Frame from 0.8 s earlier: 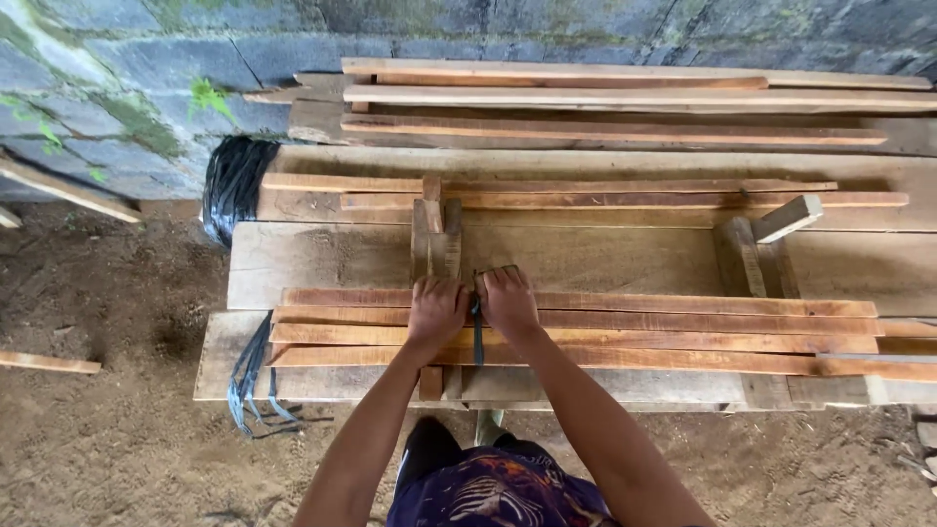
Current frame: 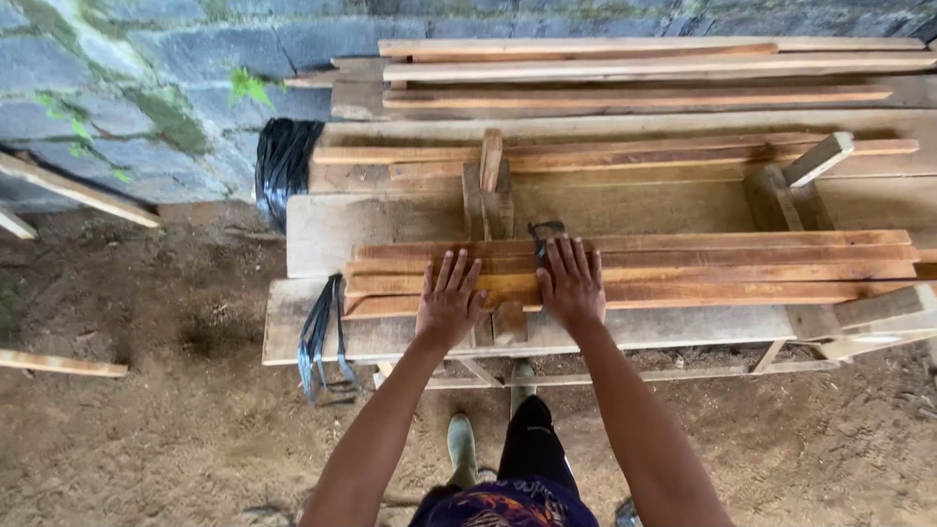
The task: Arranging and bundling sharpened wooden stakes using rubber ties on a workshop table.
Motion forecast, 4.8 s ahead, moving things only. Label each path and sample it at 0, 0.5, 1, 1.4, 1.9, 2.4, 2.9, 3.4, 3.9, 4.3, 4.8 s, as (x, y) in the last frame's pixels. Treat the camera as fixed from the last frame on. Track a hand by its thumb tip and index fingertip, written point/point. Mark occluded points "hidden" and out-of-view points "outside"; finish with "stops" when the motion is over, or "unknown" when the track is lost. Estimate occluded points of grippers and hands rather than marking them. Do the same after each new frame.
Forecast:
bundle of sharpened wooden stakes: (637, 271) (630, 268) (639, 272) (634, 272) (634, 276) (649, 278) (652, 290) (652, 290) (652, 290) (652, 290) (649, 275)
black rubber tie strip: hidden hidden (329, 337) (335, 332) (342, 353) (432, 338) (627, 381) (726, 366) (762, 289) (764, 220) (794, 193)
left hand: (482, 291)/(478, 261) (452, 328)/(463, 298) (360, 328)/(343, 330) (353, 331)/(355, 336) (341, 336)/(352, 343) (436, 347)/(440, 353) (641, 384)/(627, 378) (689, 359)/(686, 351) (714, 274)/(716, 269) (695, 223)/(692, 216) (761, 300)/(749, 236)
right hand: (538, 271)/(550, 239) (534, 271)/(553, 235) (530, 272)/(551, 238) (530, 272)/(551, 238) (530, 271)/(551, 239) (542, 308)/(554, 271) (652, 404)/(638, 394) (772, 379)/(768, 358) (812, 305)/(800, 294) (839, 238)/(835, 235) (798, 198)/(795, 202)

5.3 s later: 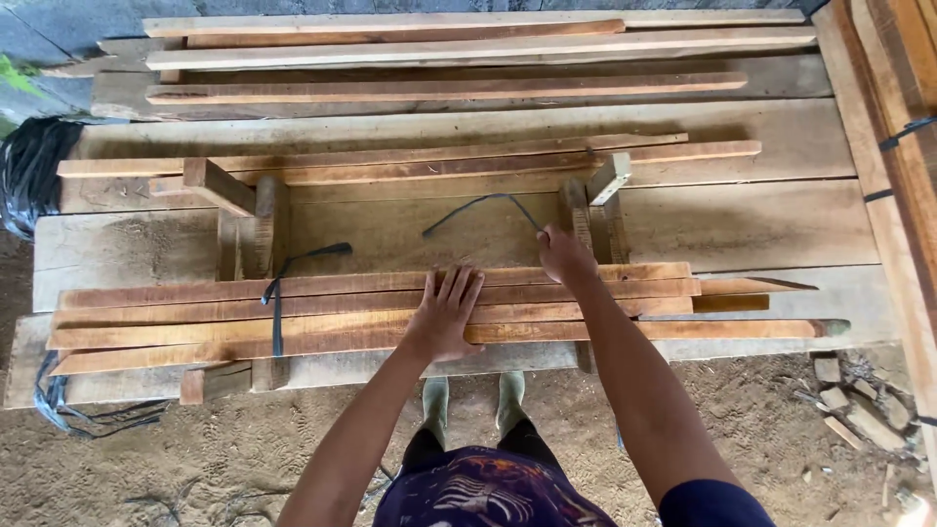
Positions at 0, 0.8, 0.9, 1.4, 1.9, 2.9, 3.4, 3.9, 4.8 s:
black rubber tie strip: (542, 231) (541, 243) (540, 242) (534, 258) (561, 266) (568, 302) (583, 321) (597, 330) (564, 266)
left hand: (478, 351)/(480, 275) (499, 381)/(512, 370) (514, 393)/(521, 384) (542, 327)/(536, 320) (531, 348)/(539, 334) (538, 388)/(552, 372) (548, 390)/(558, 379) (589, 360)/(601, 351) (569, 255)/(568, 255)
right hand: (539, 236)/(544, 243) (538, 249)/(534, 241) (538, 250)/(534, 243) (541, 251)/(544, 253) (537, 252)/(538, 250) (566, 320)/(569, 308) (590, 353)/(579, 346) (589, 306)/(579, 292) (593, 242)/(587, 252)

